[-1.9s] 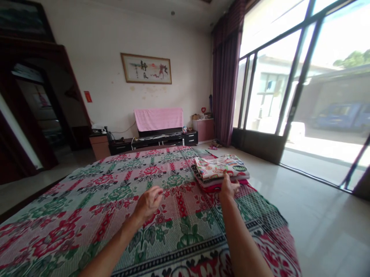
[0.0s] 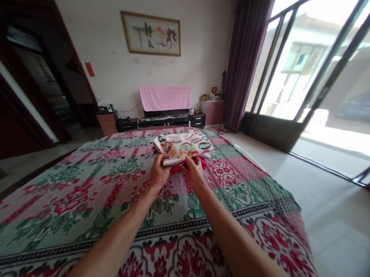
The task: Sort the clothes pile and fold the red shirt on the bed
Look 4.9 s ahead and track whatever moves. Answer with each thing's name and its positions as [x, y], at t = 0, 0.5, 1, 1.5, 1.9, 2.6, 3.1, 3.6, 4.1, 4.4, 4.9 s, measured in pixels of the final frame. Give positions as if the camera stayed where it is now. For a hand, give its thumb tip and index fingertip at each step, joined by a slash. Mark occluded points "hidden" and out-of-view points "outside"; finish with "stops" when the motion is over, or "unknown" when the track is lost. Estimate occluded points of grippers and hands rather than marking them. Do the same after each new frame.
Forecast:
white shirt with colorful print: [184, 145] [162, 158] [161, 159] [161, 157] [161, 158] [157, 156] [149, 157] stops
pale pink shirt: [177, 163] [165, 170] [163, 171] [163, 170] [162, 171] [159, 170] [150, 172] stops
red shirt: [180, 167] [169, 174] [168, 175] [168, 176] [167, 176] [165, 176] [156, 178] stops
left hand: [172, 165]/[168, 158] [147, 181]/[144, 172] [146, 181]/[145, 172] [146, 181]/[144, 172] [146, 180]/[145, 173] [138, 176]/[139, 172] [126, 174]/[126, 171] [132, 176]/[125, 166] [130, 173]/[131, 172] stops
right hand: [187, 156]/[192, 155] [186, 163]/[185, 165] [187, 166]/[190, 161] [190, 157]/[191, 154] [185, 162]/[191, 155] [179, 164]/[184, 155] [178, 162]/[179, 159] [173, 165]/[176, 151] [172, 167]/[177, 154] [173, 168]/[176, 154] [173, 168]/[174, 157]

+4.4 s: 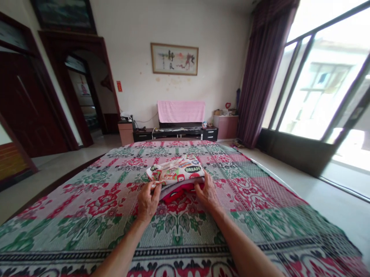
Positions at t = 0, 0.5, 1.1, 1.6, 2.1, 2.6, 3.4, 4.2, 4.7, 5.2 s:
white shirt with colorful print: [175, 170] [175, 170] [175, 170] [174, 170] hidden hidden [137, 191] [132, 195] [131, 194] [149, 208]
left hand: [160, 184]/[158, 183] [160, 184]/[158, 182] [160, 183]/[158, 181] [150, 176]/[150, 180] unknown
right hand: [198, 183]/[201, 169] [198, 182]/[198, 171] [197, 182]/[197, 173] [197, 182]/[197, 172] [198, 180]/[198, 172] [197, 180]/[198, 171] [197, 180]/[197, 171] [198, 181]/[198, 172] [178, 192]/[171, 182] [167, 196]/[163, 182]

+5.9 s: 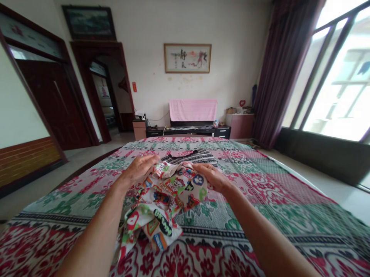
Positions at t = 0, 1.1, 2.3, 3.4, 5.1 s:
white shirt with colorful print: [165, 196] [168, 192] [170, 190] [169, 195] [129, 165]
left hand: [159, 159]/[160, 160] [160, 158]/[160, 159] [160, 157]/[160, 158] [171, 168]/[171, 168] [113, 110]/[112, 111]
right hand: [193, 165]/[190, 174] [196, 171]/[191, 168] [202, 173]/[199, 174] [194, 169]/[191, 169] [200, 178]/[197, 165]

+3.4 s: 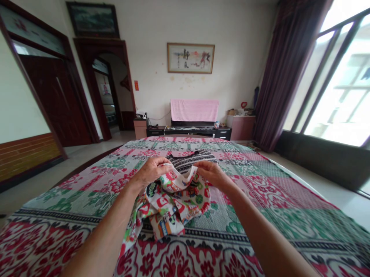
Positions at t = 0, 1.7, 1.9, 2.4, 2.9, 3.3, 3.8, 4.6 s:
white shirt with colorful print: [171, 196] [131, 165] [126, 165] [126, 127] [112, 162] [106, 164] [104, 165] [94, 172]
left hand: [173, 169]/[172, 168] [117, 109]/[115, 109] [107, 98]/[113, 101] [102, 84]/[101, 84] [92, 168]/[91, 170] [76, 178]/[82, 177] [95, 180]/[98, 175] [172, 163]/[173, 162]
right hand: [195, 170]/[193, 170] [201, 180]/[198, 166] [201, 180]/[199, 166] [201, 180]/[199, 166] [201, 179]/[198, 165] [201, 179]/[198, 166] [202, 179]/[198, 166] [204, 179]/[200, 170]

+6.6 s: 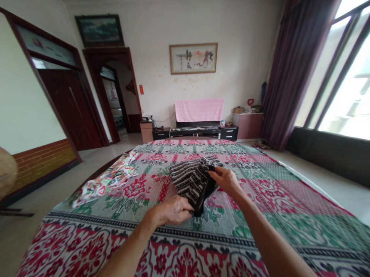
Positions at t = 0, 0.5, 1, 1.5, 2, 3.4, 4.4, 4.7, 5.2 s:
black and white striped sweater: [193, 182] [187, 170] [186, 173] [175, 173] [178, 182] [149, 163] [127, 191] [152, 203] [152, 207]
left hand: [189, 215]/[194, 219] [154, 166]/[157, 161] [150, 164]/[152, 159] [131, 155]/[132, 148] [144, 164]/[146, 157] [138, 120]/[136, 121] [145, 133]/[142, 132] [137, 169]/[134, 172] [141, 188]/[141, 189]
right hand: [210, 171]/[213, 178] [217, 168]/[216, 172] [219, 173]/[211, 175] [214, 178]/[210, 179] [211, 169]/[210, 168] [206, 183]/[204, 174] stops

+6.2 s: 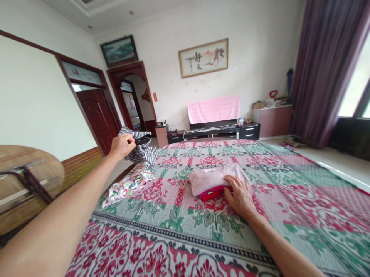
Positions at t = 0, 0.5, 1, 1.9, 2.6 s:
black and white striped sweater: [140, 148] [141, 171] [134, 178] [132, 180] [128, 184]
left hand: [133, 144]/[134, 143] [124, 173]/[124, 173] [110, 196]/[109, 199] [104, 200]/[105, 198] [193, 175]/[194, 171]
right hand: [227, 188]/[224, 179] [227, 188]/[225, 179] [227, 188]/[224, 179] [227, 186]/[224, 180] [230, 191]/[229, 192]

